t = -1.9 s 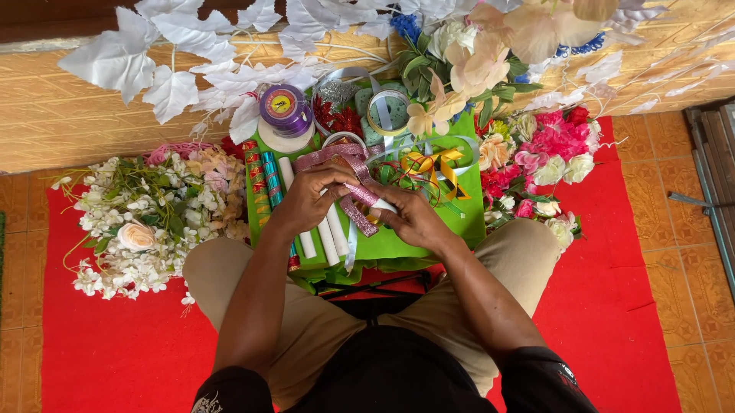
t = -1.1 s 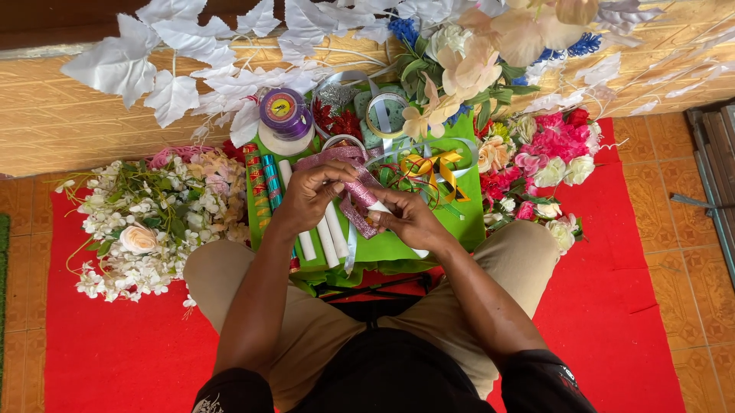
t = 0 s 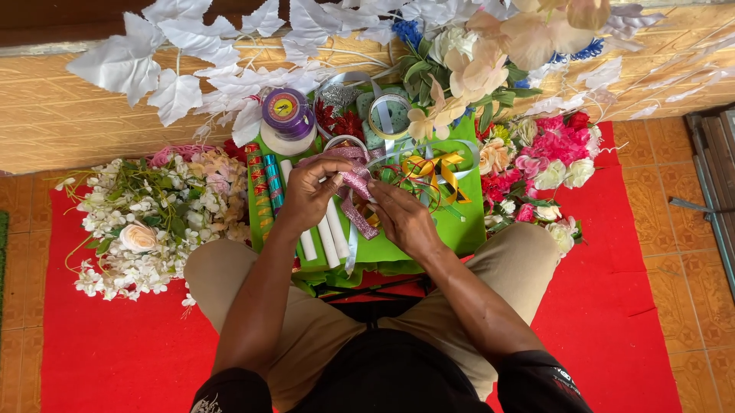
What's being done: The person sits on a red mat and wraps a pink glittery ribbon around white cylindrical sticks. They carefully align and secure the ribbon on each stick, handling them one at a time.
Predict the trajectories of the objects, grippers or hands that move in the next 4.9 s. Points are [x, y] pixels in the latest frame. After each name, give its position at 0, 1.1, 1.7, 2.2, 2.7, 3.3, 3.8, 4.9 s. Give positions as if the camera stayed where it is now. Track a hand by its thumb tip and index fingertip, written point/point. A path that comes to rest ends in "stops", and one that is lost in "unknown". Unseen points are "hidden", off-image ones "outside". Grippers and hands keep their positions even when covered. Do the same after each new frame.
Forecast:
white cylindrical stick: [370, 197] [374, 201] [375, 202] [380, 216] [378, 203] [373, 204] [362, 234] [373, 202]
pink glittery ribbon: [357, 185] [360, 191] [357, 187] [361, 189] [363, 184] [360, 175] [384, 204] [392, 191]
left hand: [341, 173]/[350, 164] [347, 184]/[351, 177] [343, 179]/[349, 170] [348, 179]/[351, 163] [348, 171]/[346, 151] [366, 180]/[365, 178] [386, 214]/[389, 205] [380, 207]/[385, 185]
right hand: [373, 205]/[366, 189] [374, 204]/[367, 190] [371, 207]/[365, 188] [374, 219]/[364, 195] [367, 212]/[362, 185] [369, 209]/[373, 174] [394, 188]/[394, 184] [410, 172]/[419, 184]

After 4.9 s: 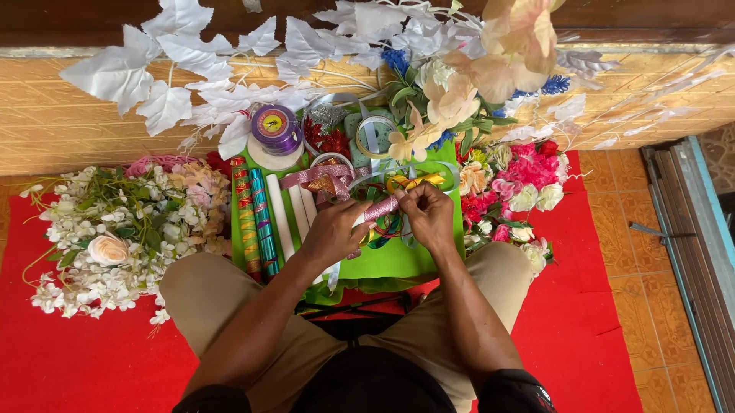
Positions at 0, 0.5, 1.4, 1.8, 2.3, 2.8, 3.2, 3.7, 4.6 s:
left hand: [368, 224]/[374, 203] [367, 233]/[374, 216] [367, 234]/[374, 218] [368, 242]/[376, 219] [372, 236]/[378, 215] [368, 228]/[374, 209] [369, 225]/[373, 209] [367, 224]/[371, 208] [372, 226]/[375, 213]
right hand: [398, 191]/[406, 203] [398, 194]/[408, 186] [397, 199]/[397, 187] [397, 196]/[398, 187] [397, 194]/[400, 188] [431, 182]/[408, 186] [415, 190]/[405, 181] [406, 199]/[406, 185] [399, 198]/[405, 187]

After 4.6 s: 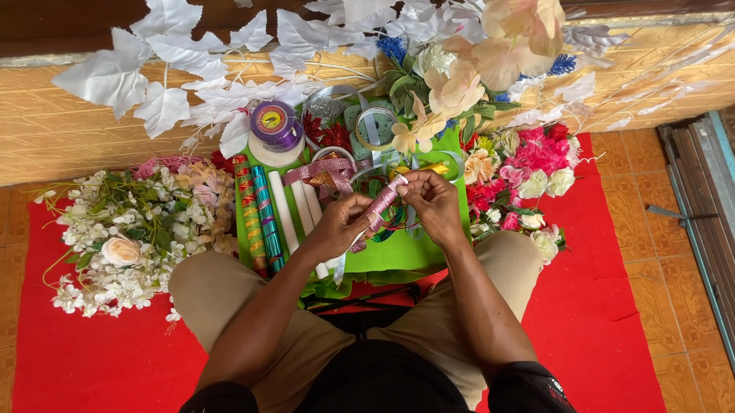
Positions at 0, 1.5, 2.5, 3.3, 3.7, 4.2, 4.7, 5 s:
white cylindrical stick: [370, 215] [371, 213] [369, 214] [365, 204] [387, 195] [374, 217] [350, 192] [322, 184]
pink glittery ribbon: [382, 201] [383, 197] [379, 199] [370, 189] [385, 184] [368, 193] [348, 184] [333, 200]
left hand: [373, 218]/[376, 206] [377, 219]/[374, 187] [371, 218]/[376, 188] [375, 214]/[365, 184] [375, 208]/[360, 187] [370, 196]/[366, 170] [338, 139]/[344, 136] [294, 139]/[302, 128]
right hand: [400, 189]/[405, 177] [402, 184]/[408, 174] [399, 187]/[402, 182] [384, 195]/[382, 183] [381, 196]/[385, 192] [367, 207]/[368, 198] [346, 191]/[343, 199] [363, 198]/[362, 202]

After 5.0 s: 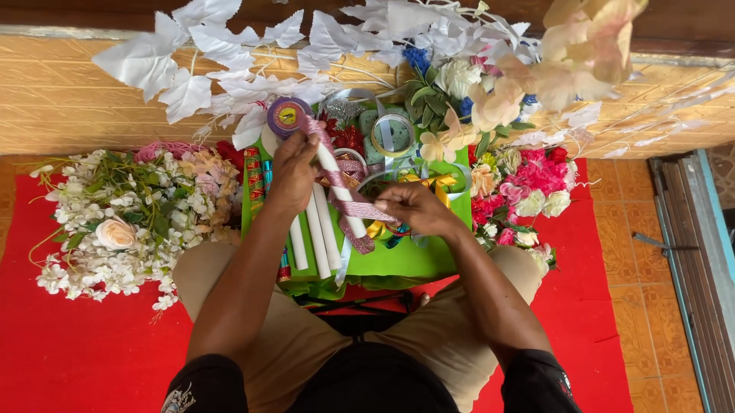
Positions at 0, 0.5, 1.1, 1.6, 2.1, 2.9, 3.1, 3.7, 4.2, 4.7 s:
white cylindrical stick: [338, 187] [327, 179] [355, 198] [375, 207] [348, 177] [365, 188] [366, 187] [324, 180] [316, 182] [276, 182]
pink glittery ribbon: [348, 204] [360, 200] [363, 214] [361, 170] [341, 164] [365, 196] [369, 195] [354, 202] [355, 203] [324, 208]
left hand: [315, 140]/[324, 130] [302, 136]/[309, 124] [343, 158]/[346, 152] [370, 177]/[368, 172] [333, 158]/[323, 146] [353, 171]/[343, 158] [355, 175]/[345, 158] [303, 149]/[299, 139] [300, 145]/[295, 139] [249, 137]/[252, 133]
right hand: [379, 205]/[376, 208] [424, 175]/[424, 181] [393, 183]/[390, 182] [373, 199]/[376, 172] [370, 209]/[370, 184] [371, 209]/[370, 187] [373, 210]/[371, 192] [414, 183]/[412, 172] [421, 191]/[417, 189] [413, 204]/[411, 199]

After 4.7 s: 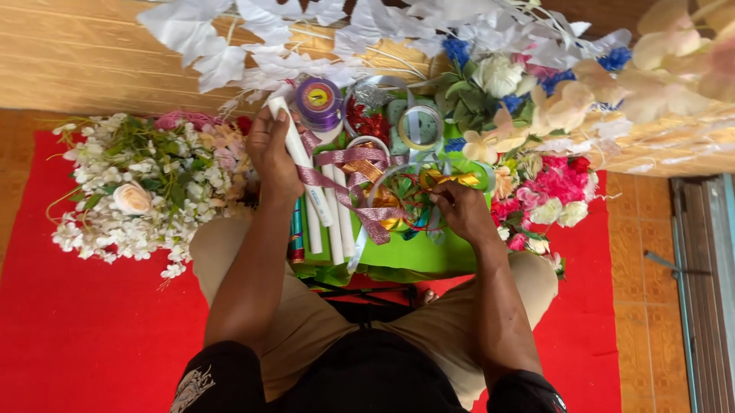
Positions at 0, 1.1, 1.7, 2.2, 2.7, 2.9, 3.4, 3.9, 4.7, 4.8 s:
white cylindrical stick: [302, 163] [320, 184] [328, 180] [348, 175] [379, 172] [382, 173] [390, 162] [393, 162] [387, 174] [387, 175]
pink glittery ribbon: [347, 194] [337, 189] [348, 192] [361, 179] [378, 185] [381, 184] [382, 185] [392, 181] [380, 186] [380, 186]
left hand: [280, 114]/[282, 111] [316, 115]/[318, 113] [320, 116]/[323, 115] [340, 135]/[334, 130] [369, 150]/[365, 140] [371, 154]/[369, 147] [372, 148]/[359, 157] [389, 202]/[381, 180] [362, 156]/[357, 123] [363, 157]/[355, 118]
right hand: [434, 199]/[433, 193] [343, 116]/[340, 115] [353, 132]/[351, 131] [352, 211]/[378, 169] [401, 198]/[433, 154] [406, 202]/[434, 159] [409, 191]/[437, 160] [411, 191]/[441, 159] [407, 199]/[435, 167] [409, 200]/[434, 168]

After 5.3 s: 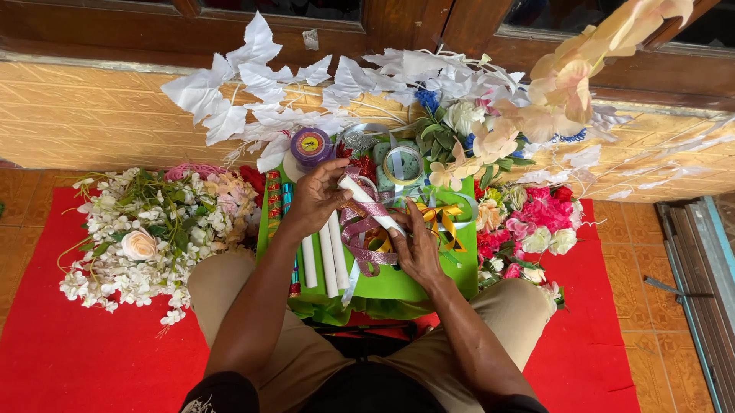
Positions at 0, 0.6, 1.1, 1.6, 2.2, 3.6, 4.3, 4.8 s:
white cylindrical stick: [372, 206] [387, 193] [376, 198] [366, 215] [371, 216] [375, 215] [375, 214] [375, 224]
pink glittery ribbon: [365, 218] [363, 216] [355, 206] [350, 224] [350, 222] [349, 225] [353, 225] [356, 240]
left hand: [352, 194]/[346, 159] [343, 201]/[346, 168] [351, 192]/[349, 194] [338, 181]/[344, 181] [350, 189]/[347, 185] [349, 205]/[352, 188] [353, 207]/[354, 189] [368, 220]/[369, 203]
right hand: [396, 232]/[411, 201] [404, 222]/[423, 195] [394, 225]/[408, 197] [390, 232]/[398, 202] [395, 230]/[408, 196] [405, 229]/[411, 199] [398, 227]/[406, 202] [386, 224]/[380, 222]

